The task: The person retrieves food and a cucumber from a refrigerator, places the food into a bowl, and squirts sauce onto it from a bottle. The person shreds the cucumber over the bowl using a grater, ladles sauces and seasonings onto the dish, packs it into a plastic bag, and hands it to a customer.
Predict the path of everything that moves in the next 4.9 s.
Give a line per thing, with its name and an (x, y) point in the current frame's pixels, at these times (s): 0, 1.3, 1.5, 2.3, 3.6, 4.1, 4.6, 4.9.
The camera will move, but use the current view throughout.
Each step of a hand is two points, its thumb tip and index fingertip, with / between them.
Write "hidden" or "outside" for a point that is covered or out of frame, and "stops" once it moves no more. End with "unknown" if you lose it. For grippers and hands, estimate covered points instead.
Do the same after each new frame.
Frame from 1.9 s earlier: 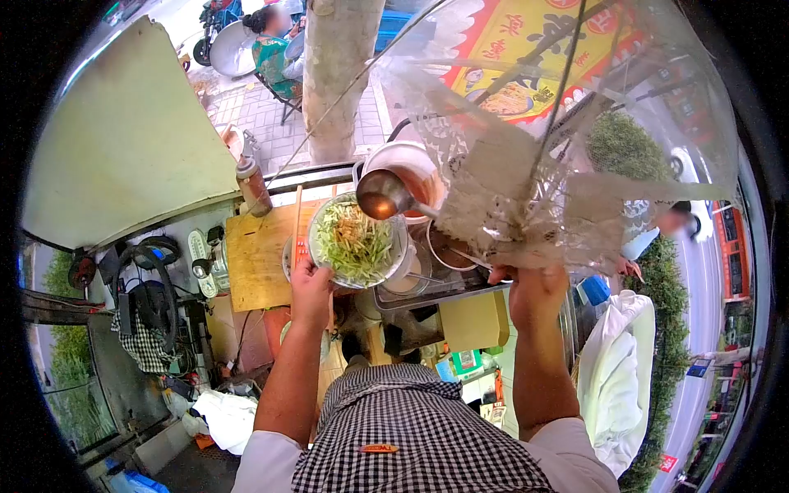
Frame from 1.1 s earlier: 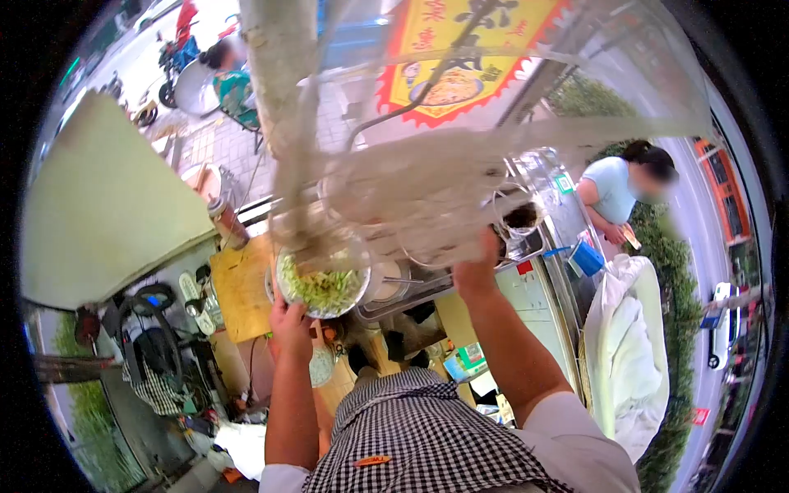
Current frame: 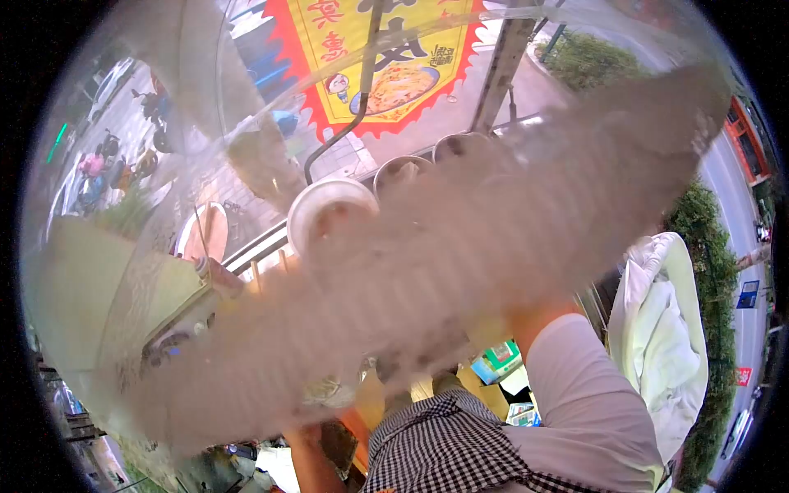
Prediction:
white patterned bowl: (323, 385) (301, 351) (303, 348) (305, 349) (313, 334) (319, 329) (345, 331) (342, 317)
clear bag of noodles and cucumber: (323, 385) (298, 352) (301, 348) (303, 350) (311, 333) (317, 328) (344, 330) (339, 317)
small metal spoon: hidden (403, 196) (405, 196) hidden (400, 200) (410, 196) (377, 235) (339, 281)
left hand: (290, 394)/(283, 373) (291, 392)/(284, 369) (295, 389)/(288, 365) (296, 390)/(288, 367) (309, 390)/(302, 367) (310, 379)/(306, 356) (320, 361)/(317, 344) (324, 356)/(320, 338)
right hand: (417, 198)/(416, 196) (428, 197)/(429, 192) (426, 186)/(425, 184) (410, 191)/(412, 186) (413, 202)/(414, 199) (437, 191)/(436, 188) (425, 193)/(421, 195) (372, 267)/(365, 262)

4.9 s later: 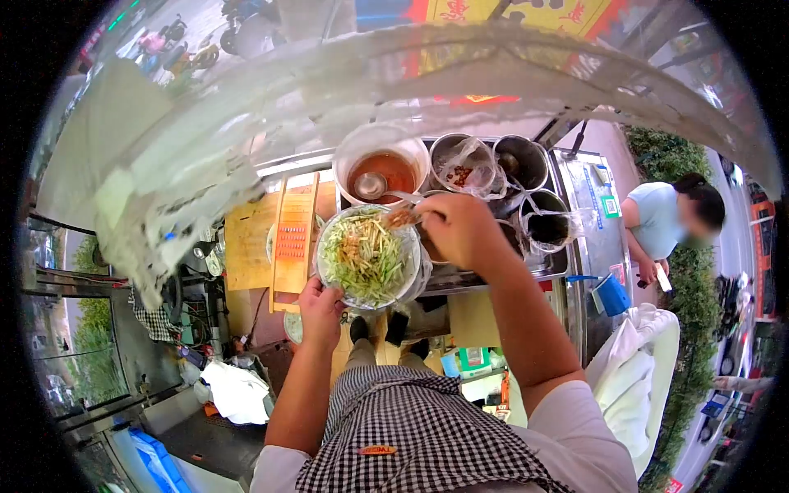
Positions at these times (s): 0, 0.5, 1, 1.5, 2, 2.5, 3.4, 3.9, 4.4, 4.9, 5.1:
white patterned bowl: (367, 256) (370, 262) (344, 280) (258, 270) (245, 269) stops
clear bag of noodles and cucumber: (366, 255) (372, 257) (349, 270) (289, 265) (264, 266) (263, 263) (254, 256) (265, 251) (253, 263) (251, 256) (251, 256)
small metal spoon: (399, 217) (394, 208) (461, 181) (396, 180) hidden hidden hidden hidden hidden hidden hidden
left hand: (337, 288)/(339, 269) (339, 294)/(339, 276) (314, 319)/(313, 297) (230, 301)/(232, 285) (227, 292)/(228, 282) (227, 288)/(224, 285) (210, 273)/(202, 274) (199, 275)/(204, 275) (82, 253)/(86, 248) unknown
right hand: (428, 218)/(421, 211) (429, 210)/(426, 204) (476, 178)/(483, 169) (290, 270)/(293, 266) (212, 273)/(213, 265) (205, 280)/(209, 273) (223, 289)/(231, 274) (219, 270)/(234, 258) (196, 273)/(205, 263) (213, 312)/(218, 303) (245, 330)/(249, 322)

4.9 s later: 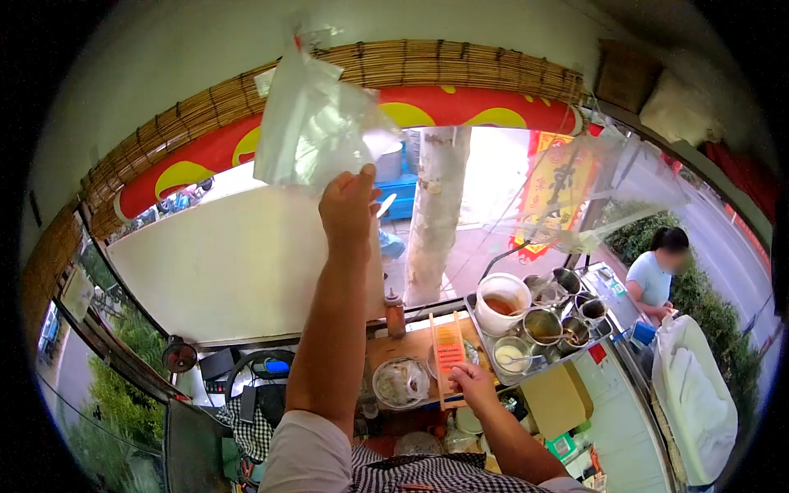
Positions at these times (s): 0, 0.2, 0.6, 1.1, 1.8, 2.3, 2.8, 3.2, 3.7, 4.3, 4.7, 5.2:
clear bag of noodles and cucumber: (401, 382) (401, 382) (401, 382) (401, 382) (401, 382) (401, 382) (401, 382) (401, 382) (401, 382) (403, 381) (395, 382) (394, 334)
translucent plastic carrier bag: hidden (363, 132) (350, 122) (445, 324) (450, 389) (454, 379) (433, 373) (438, 396) (408, 433) (373, 432) (381, 419) (402, 379)
left hand: (373, 169)/(366, 176) (402, 146)/(374, 141) (386, 140)/(383, 135) (457, 368)/(456, 366) (420, 370)/(426, 375) (430, 373)/(430, 375) (399, 360)/(408, 364) (428, 381)/(420, 379) (363, 433)/(363, 427) (335, 415)/(335, 411) (344, 402)/(347, 401) (374, 370)/(376, 371)
right hand: (454, 370)/(450, 369) (480, 379)/(475, 378) (496, 385)/(490, 385) (477, 356)/(466, 366) (464, 377)/(453, 372) (477, 373)/(482, 358) (475, 376)/(478, 377) (451, 379)/(455, 370) (435, 407)/(434, 402) (401, 371)/(410, 361) (393, 359)/(398, 350) (386, 298)/(386, 293)

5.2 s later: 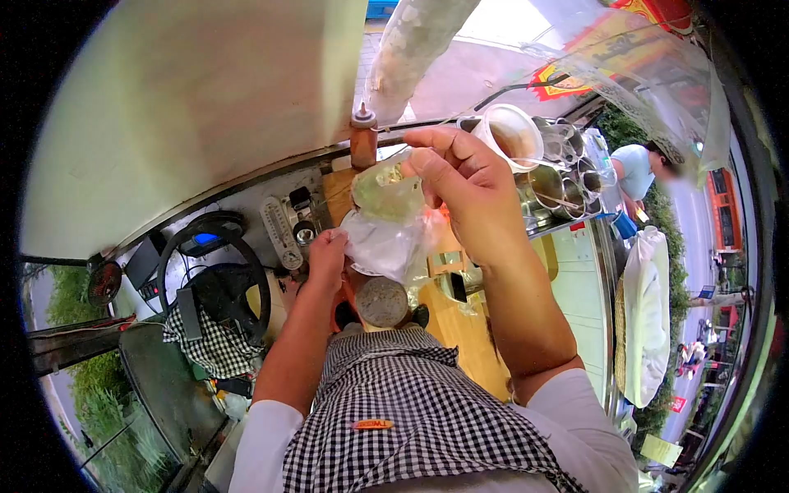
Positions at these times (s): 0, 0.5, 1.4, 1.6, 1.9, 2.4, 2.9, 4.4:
clear bag of noodles and cucumber: (388, 192) (364, 222) (378, 227) (390, 229) (393, 229) (394, 233) (430, 245) (672, 312)
translucent plastic carrier bag: (385, 244) (379, 251) (383, 231) (393, 230) (393, 229) (388, 234) (409, 244) (663, 303)
left hand: (344, 233)/(346, 233) (346, 233)/(343, 234) (352, 233)/(360, 235) (358, 239)/(367, 236) (362, 240)/(366, 230) (355, 234)/(356, 223) (396, 239)/(380, 216) (455, 357)/(444, 334)
right hand: (418, 156)/(408, 140) (404, 186)/(395, 185) (373, 249)/(370, 241) (367, 264)/(364, 252) (385, 268)/(386, 253) (412, 231)/(422, 217) (427, 227)/(420, 227) (685, 289)/(681, 286)

